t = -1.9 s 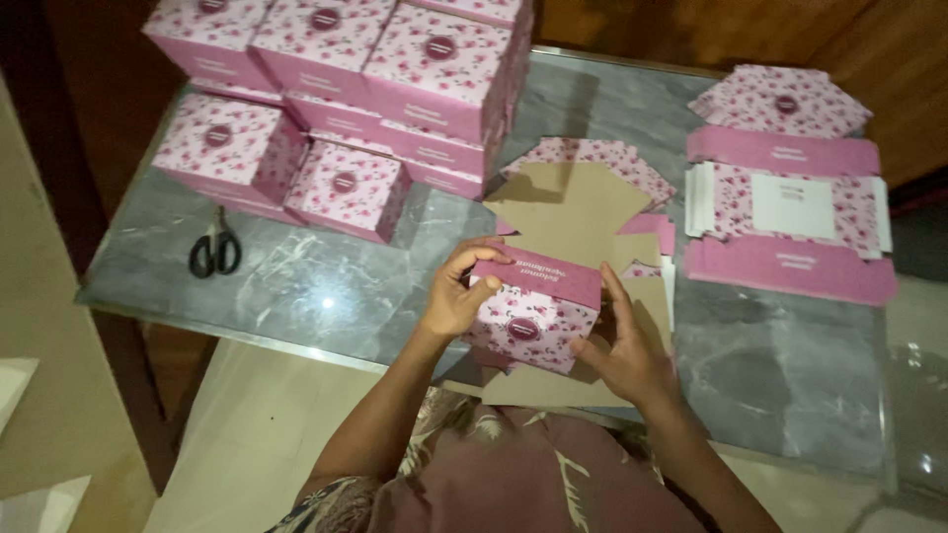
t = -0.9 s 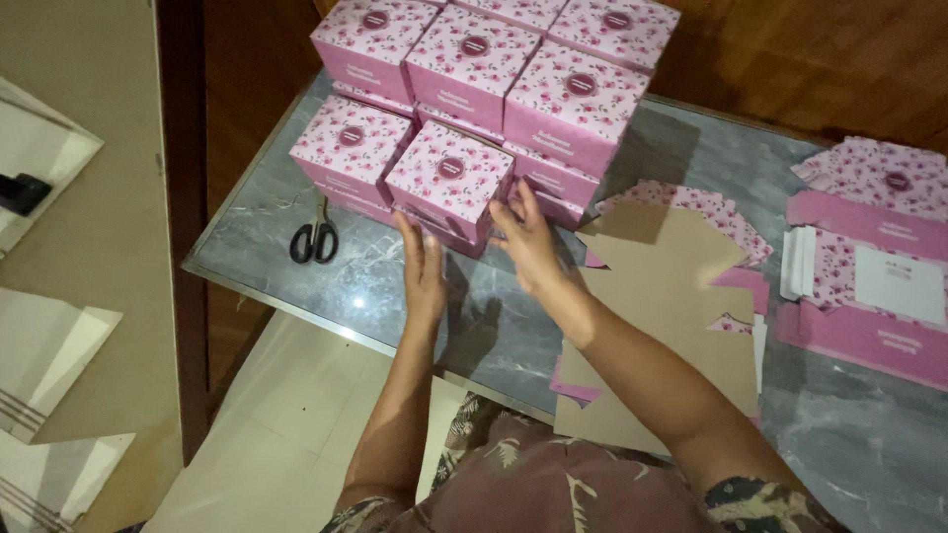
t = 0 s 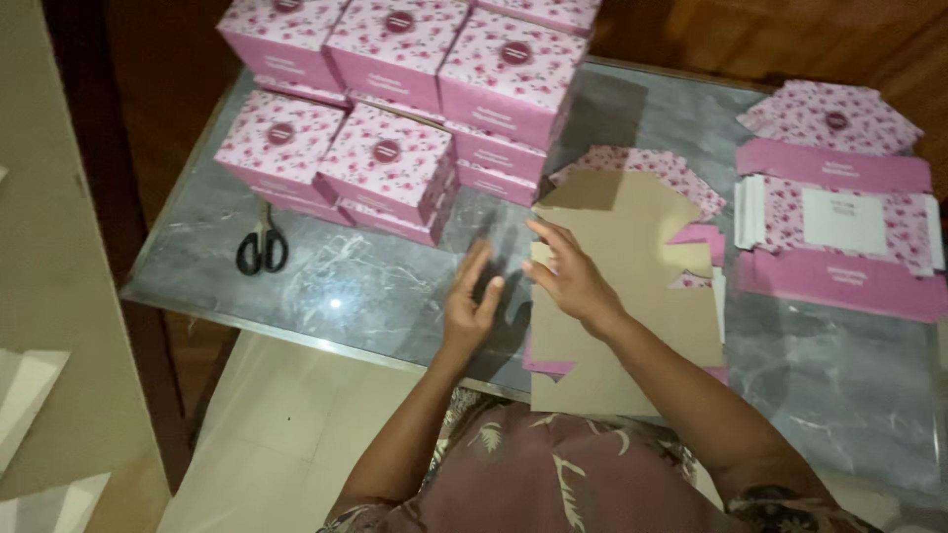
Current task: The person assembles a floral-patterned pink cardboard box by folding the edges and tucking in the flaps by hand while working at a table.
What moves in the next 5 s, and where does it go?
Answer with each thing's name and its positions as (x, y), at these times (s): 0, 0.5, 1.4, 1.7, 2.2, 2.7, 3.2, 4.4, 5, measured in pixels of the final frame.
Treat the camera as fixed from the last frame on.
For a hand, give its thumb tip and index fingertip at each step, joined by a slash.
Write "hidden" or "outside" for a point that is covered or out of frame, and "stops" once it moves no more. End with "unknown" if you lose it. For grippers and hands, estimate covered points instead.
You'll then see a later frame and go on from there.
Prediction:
pink floral box blank with brown inside: (625, 289) (640, 302) (645, 312) (638, 307) stops
left hand: (500, 279)/(487, 242) (560, 279)/(528, 216) (597, 243)/(605, 222) (611, 216)/(608, 176) (612, 212)/(616, 177) (618, 190)/(632, 181) (611, 197)/(624, 185) (615, 174)/(621, 164) (614, 186)/(629, 173)
right hand: (527, 266)/(530, 224) (653, 330)/(672, 293) (668, 221)/(673, 179) (666, 228)/(669, 186) (667, 216)/(672, 187) (669, 200)/(670, 189) (677, 199)/(668, 189) (680, 185)/(678, 179) (679, 193)/(675, 191)

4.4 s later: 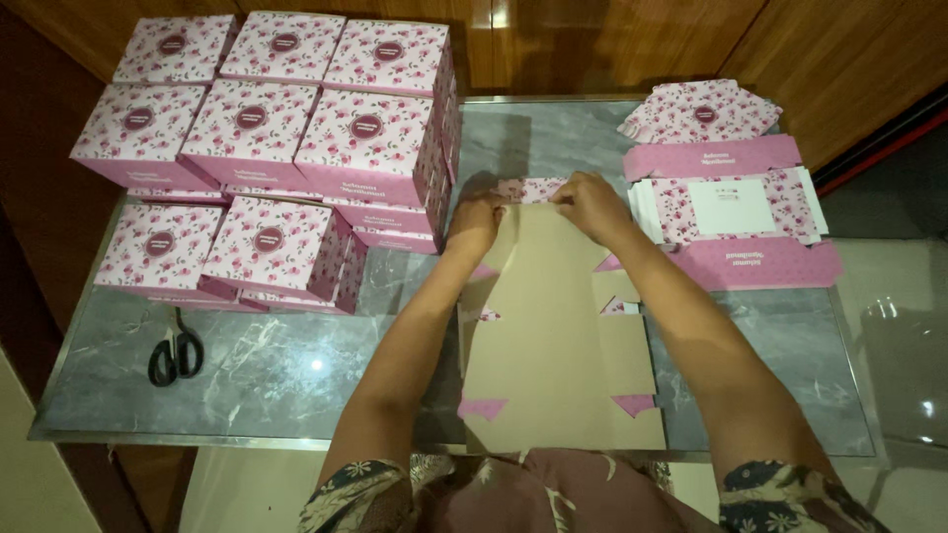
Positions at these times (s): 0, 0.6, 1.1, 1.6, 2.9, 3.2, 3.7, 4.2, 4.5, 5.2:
pink floral box blank with brown inside: (552, 320) (552, 325) (546, 327) (549, 327) (550, 333) (551, 329) (553, 329) (551, 349) (554, 360) (552, 362)
left hand: (502, 209)/(506, 199) (501, 222)/(512, 207) (505, 241)/(520, 214) (532, 262)/(529, 219) (562, 288)/(559, 246) (558, 285)/(552, 246) (554, 332)/(554, 295) (555, 344)/(550, 294) (546, 343)/(549, 330) (557, 339)/(547, 281)
right hand: (559, 209)/(556, 203) (562, 215)/(558, 214) (552, 251)/(552, 218) (535, 258)/(539, 217) (614, 243)/(636, 208) (593, 245)/(621, 196) (597, 229)/(577, 212) (609, 286)/(577, 269) (615, 328)/(580, 315) (608, 349)/(576, 334)

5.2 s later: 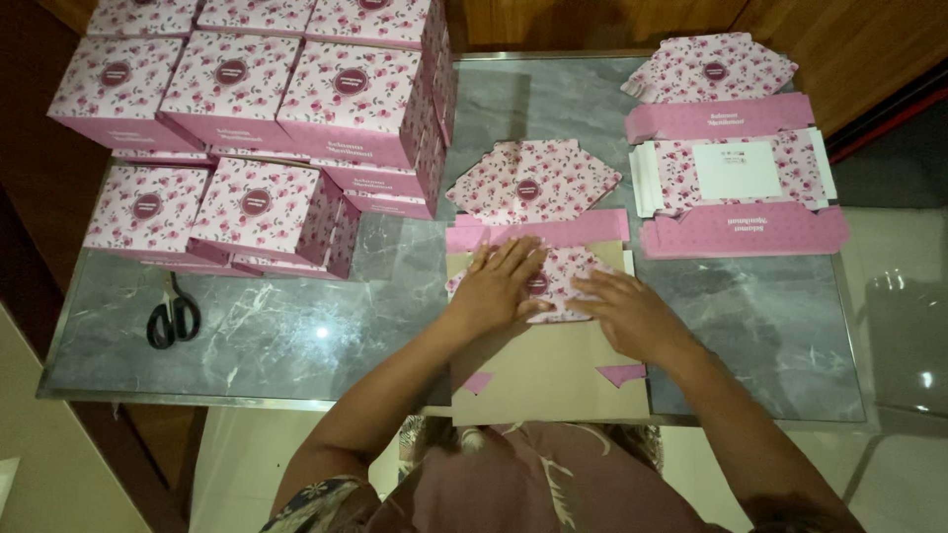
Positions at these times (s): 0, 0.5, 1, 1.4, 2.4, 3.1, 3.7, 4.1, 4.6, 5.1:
pink floral box blank with brown inside: (545, 329) (548, 331) (544, 333) (546, 330) (545, 319) (543, 350) stops
left hand: (551, 306)/(542, 247) (540, 314)/(538, 253) (522, 310)/(516, 250) (479, 318)/(449, 252) (537, 372)/(539, 325) (425, 329)/(443, 324) (546, 384)/(540, 306) (542, 391)/(540, 313) (541, 385)/(533, 310) (489, 362)/(480, 307)
right hand: (602, 317)/(570, 301) (554, 308)/(555, 256) (544, 303)/(555, 251) (607, 338)/(608, 261) (606, 239)/(588, 236) (626, 378)/(608, 371) (609, 373)/(577, 325) (553, 362)/(553, 305) (555, 369)/(557, 308) (588, 344)/(588, 293)

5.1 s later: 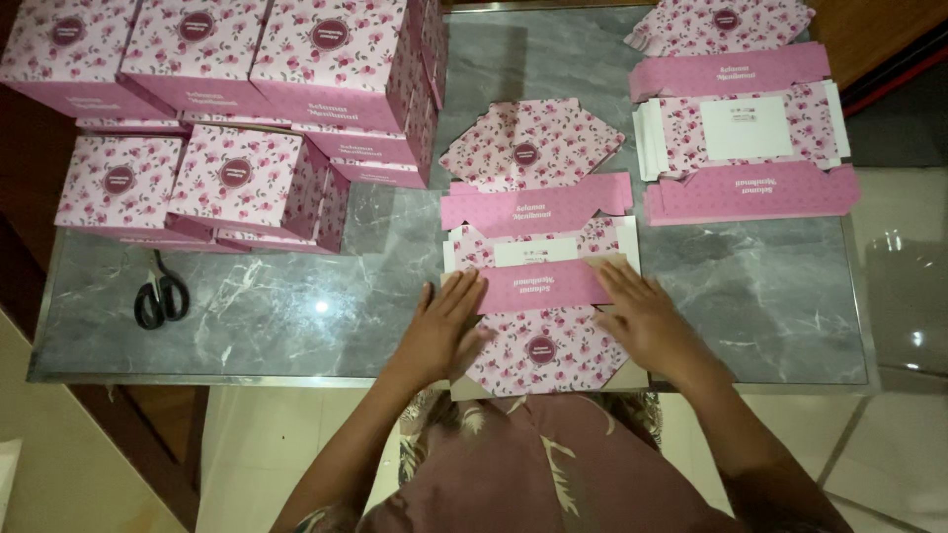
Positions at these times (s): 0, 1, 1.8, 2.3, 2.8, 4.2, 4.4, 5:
pink floral box blank with brown inside: (542, 324) (545, 326) (531, 250) (538, 236) (536, 235) (528, 209) stops
left hand: (491, 334)/(481, 279) (475, 343)/(485, 284) (473, 203)/(471, 192) (487, 294)/(484, 256) (490, 335)/(505, 317) (536, 352)/(522, 272) (538, 355)/(524, 275) (532, 361)/(528, 275)
right hand: (593, 314)/(592, 261) (645, 301)/(619, 259) (592, 319)/(601, 285) (561, 352)/(544, 327) (579, 339)/(558, 316) (544, 326)/(539, 265) (538, 333)/(542, 269) (530, 336)/(549, 274)

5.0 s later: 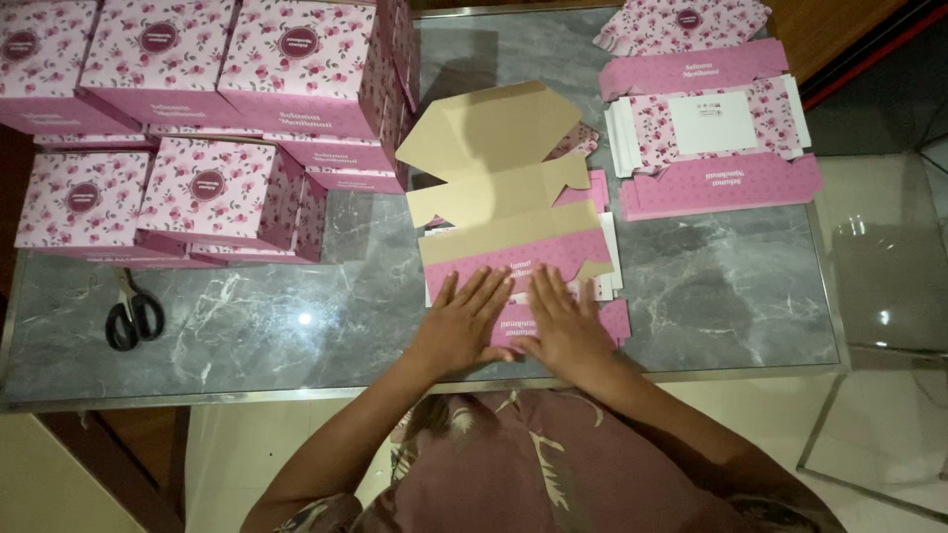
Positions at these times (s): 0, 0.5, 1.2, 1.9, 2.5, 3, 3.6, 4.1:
left hand: (515, 363)/(508, 277) (502, 352)/(485, 284) (427, 296)/(434, 275) (521, 308)/(512, 252) (571, 315)/(560, 261) (496, 301)/(481, 261) (425, 364)/(380, 321) (415, 340)/(404, 308)
right hand: (512, 338)/(528, 275) (540, 321)/(555, 256) (563, 321)/(567, 305) (597, 290)/(631, 246) (600, 302)/(612, 262) (546, 339)/(574, 281) (506, 362)/(520, 304) (508, 360)/(517, 302)

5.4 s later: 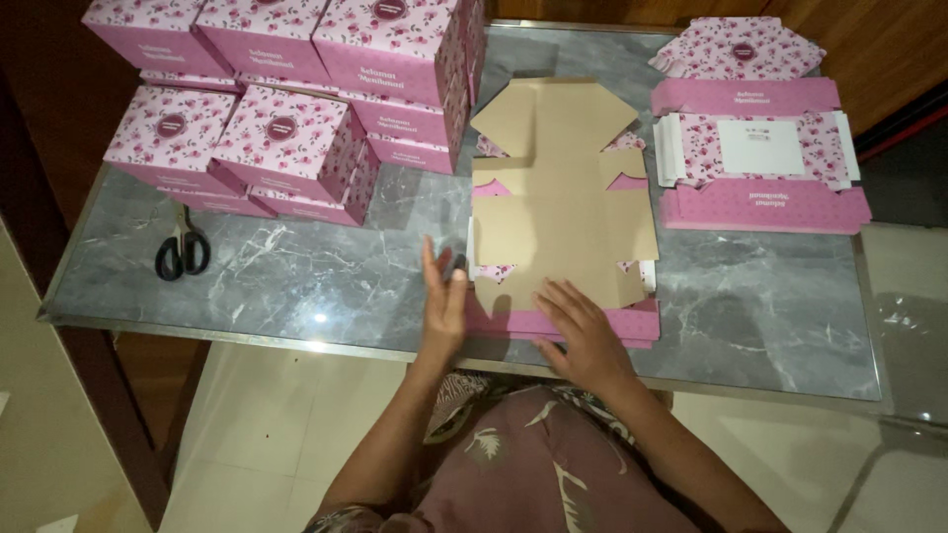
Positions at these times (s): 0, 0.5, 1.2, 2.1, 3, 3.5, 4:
left hand: (455, 272)/(421, 239) (472, 284)/(434, 242) (467, 281)/(464, 253) (601, 351)/(594, 285) (614, 341)/(601, 266) (462, 250)/(442, 228) (465, 217)/(498, 204)
right hand: (532, 341)/(537, 293) (528, 349)/(534, 299) (530, 350)/(534, 296) (539, 359)/(540, 305) (586, 323)/(590, 309) (595, 287)/(592, 261) (553, 281)/(541, 235)

